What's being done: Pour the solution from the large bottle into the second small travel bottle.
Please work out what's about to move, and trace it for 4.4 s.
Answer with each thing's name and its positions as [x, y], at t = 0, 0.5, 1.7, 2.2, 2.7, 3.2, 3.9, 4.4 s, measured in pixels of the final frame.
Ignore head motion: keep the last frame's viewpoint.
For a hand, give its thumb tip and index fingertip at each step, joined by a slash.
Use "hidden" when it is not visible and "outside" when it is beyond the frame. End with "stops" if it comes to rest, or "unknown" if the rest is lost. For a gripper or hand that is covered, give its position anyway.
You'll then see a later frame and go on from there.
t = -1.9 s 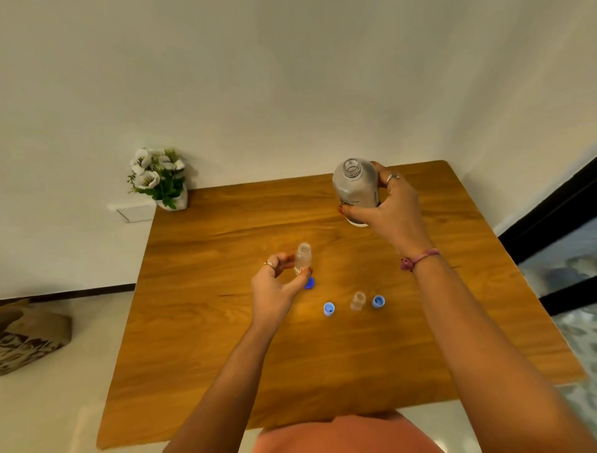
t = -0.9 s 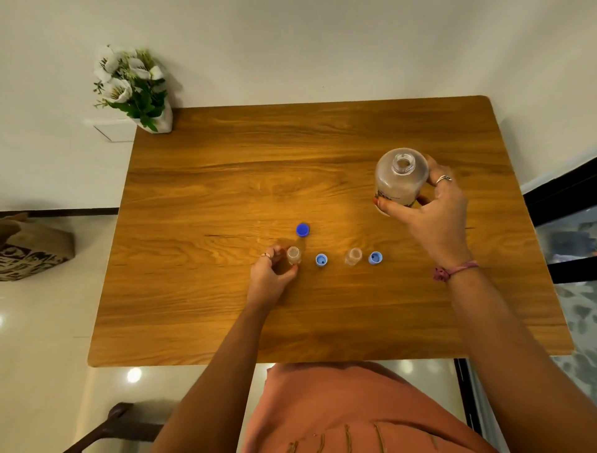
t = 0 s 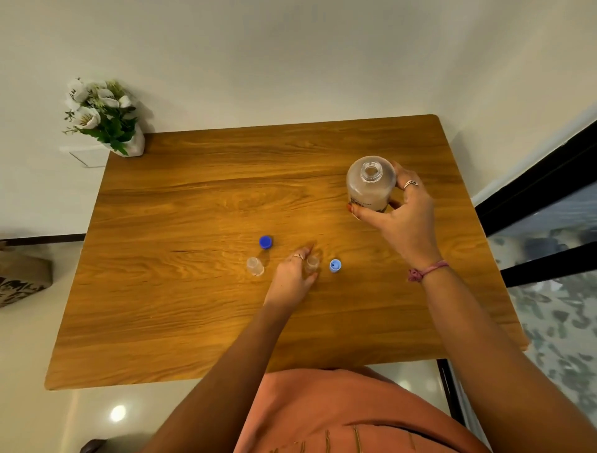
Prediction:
large clear solution bottle: [370, 185] [374, 162] outside outside outside outside outside outside
small clear travel bottle: [312, 264] [314, 207] outside outside outside outside outside outside
left hand: [316, 270]/[308, 244] [323, 216]/[312, 196] outside outside outside outside outside outside
right hand: [349, 202]/[384, 164] [353, 181]/[391, 137] outside outside outside outside outside outside

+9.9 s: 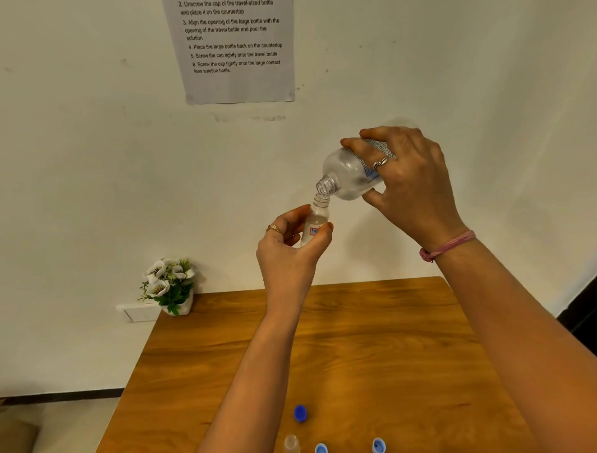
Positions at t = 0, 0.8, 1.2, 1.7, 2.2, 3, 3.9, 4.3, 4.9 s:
large clear solution bottle: [356, 169] [358, 171] [360, 171] [359, 172] [361, 172] [367, 172] stops
small clear travel bottle: [316, 219] [318, 221] [319, 223] [319, 222] [320, 223] [326, 224] stops
left hand: [329, 223]/[309, 206] [329, 225]/[309, 207] [332, 227]/[312, 208] [331, 227]/[311, 209] [333, 227]/[312, 209] [338, 227]/[317, 209] stops
right hand: [360, 182]/[354, 137] [361, 184]/[356, 139] [364, 185]/[357, 139] [362, 184]/[357, 138] [363, 185]/[359, 139] [367, 185]/[366, 139] [371, 186]/[368, 139] stops

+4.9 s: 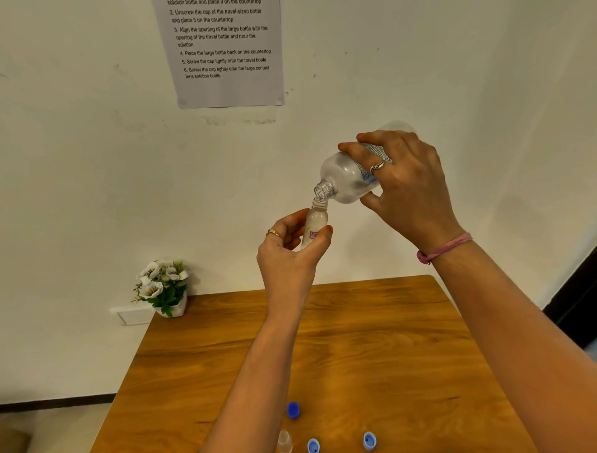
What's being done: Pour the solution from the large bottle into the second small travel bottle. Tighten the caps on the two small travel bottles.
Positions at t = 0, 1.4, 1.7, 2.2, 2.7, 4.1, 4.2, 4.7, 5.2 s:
large clear solution bottle: [354, 173] [363, 217] [371, 253] [372, 300] [350, 344] [314, 387] stops
small clear travel bottle: [285, 442] [285, 442] [285, 442] [285, 442] [285, 442] [285, 442] [285, 442] [284, 443] [281, 430]
small clear travel bottle: [316, 223] [329, 239] [344, 268] [361, 365] [355, 426] [340, 438] stops
light blue bottle cap: [313, 446] [313, 446] [313, 446] [313, 446] [313, 446] [313, 446] [313, 446] [309, 439] [304, 432]
left hand: [328, 225]/[307, 210] [340, 245]/[322, 229] [352, 274]/[333, 258] [365, 369]/[349, 356] [359, 430]/[339, 416] outside/[261, 431] outside/[260, 428] outside/[274, 420] [287, 438]/[278, 414]
right hand: [357, 185]/[353, 141] [352, 238]/[361, 191] [356, 270]/[371, 227] [360, 316]/[365, 274] [344, 366]/[343, 322] [342, 384]/[342, 358] [325, 400]/[324, 382] [307, 445]/[302, 429] [300, 432]/[302, 415]

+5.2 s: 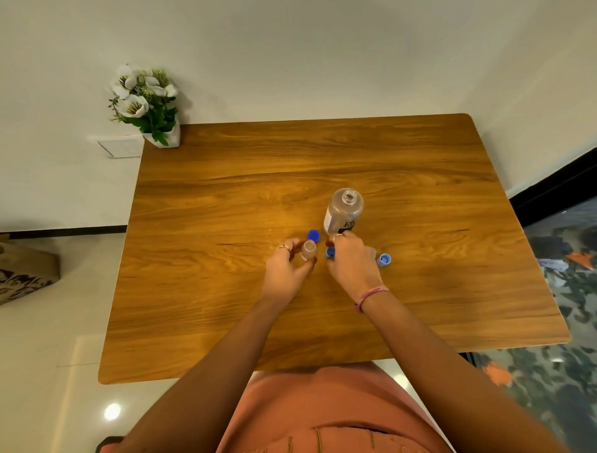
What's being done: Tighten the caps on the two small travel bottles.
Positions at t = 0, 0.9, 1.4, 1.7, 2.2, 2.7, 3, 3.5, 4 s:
small clear travel bottle: [308, 250] [315, 85] outside outside outside outside outside outside outside
light blue bottle cap: [331, 252] [370, 60] outside outside hidden outside outside outside outside
left hand: [314, 257]/[304, 239] [328, 100]/[306, 69] outside outside outside outside outside outside outside
right hand: [328, 252]/[329, 240] [363, 67]/[374, 28] outside unknown

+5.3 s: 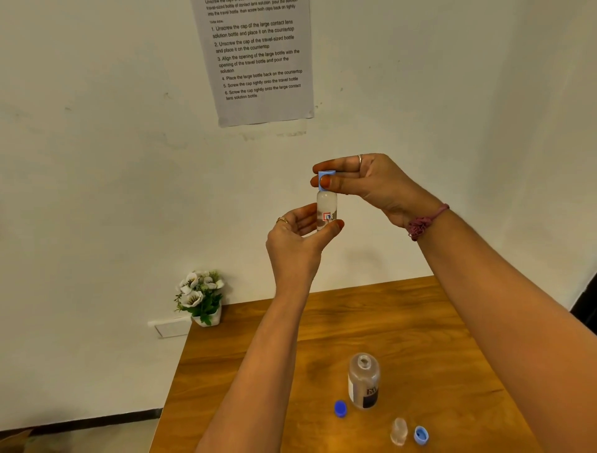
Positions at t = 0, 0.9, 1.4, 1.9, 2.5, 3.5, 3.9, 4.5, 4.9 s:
small clear travel bottle: [326, 205] [336, 324] [350, 426] [358, 441] [363, 442] [363, 442] [363, 442] [363, 442] hidden
small clear travel bottle: [399, 432] [399, 432] [399, 432] [399, 432] [399, 432] [411, 421] [419, 344] [398, 236] [404, 197]
light blue bottle cap: [326, 180] [337, 305] [351, 413] [357, 431] [363, 430] stops
light blue bottle cap: [421, 435] [421, 435] [421, 435] [421, 435] [421, 435] [441, 393] [451, 308] [443, 206] [438, 157]
left hand: [339, 220]/[313, 207] [351, 336]/[325, 314] [363, 438]/[344, 414] [368, 452]/[349, 426] outside/[355, 412] [409, 437]/[394, 414] [415, 357]/[394, 344] [392, 254]/[375, 235] [398, 217]/[374, 203]
right hand: [323, 180]/[315, 170] [385, 286]/[380, 278] [409, 357]/[405, 349] [422, 391]/[418, 383] [431, 436]/[426, 412] [427, 411]/[423, 392] [419, 322]/[417, 298] [406, 217]/[399, 198] [404, 167]/[395, 150]

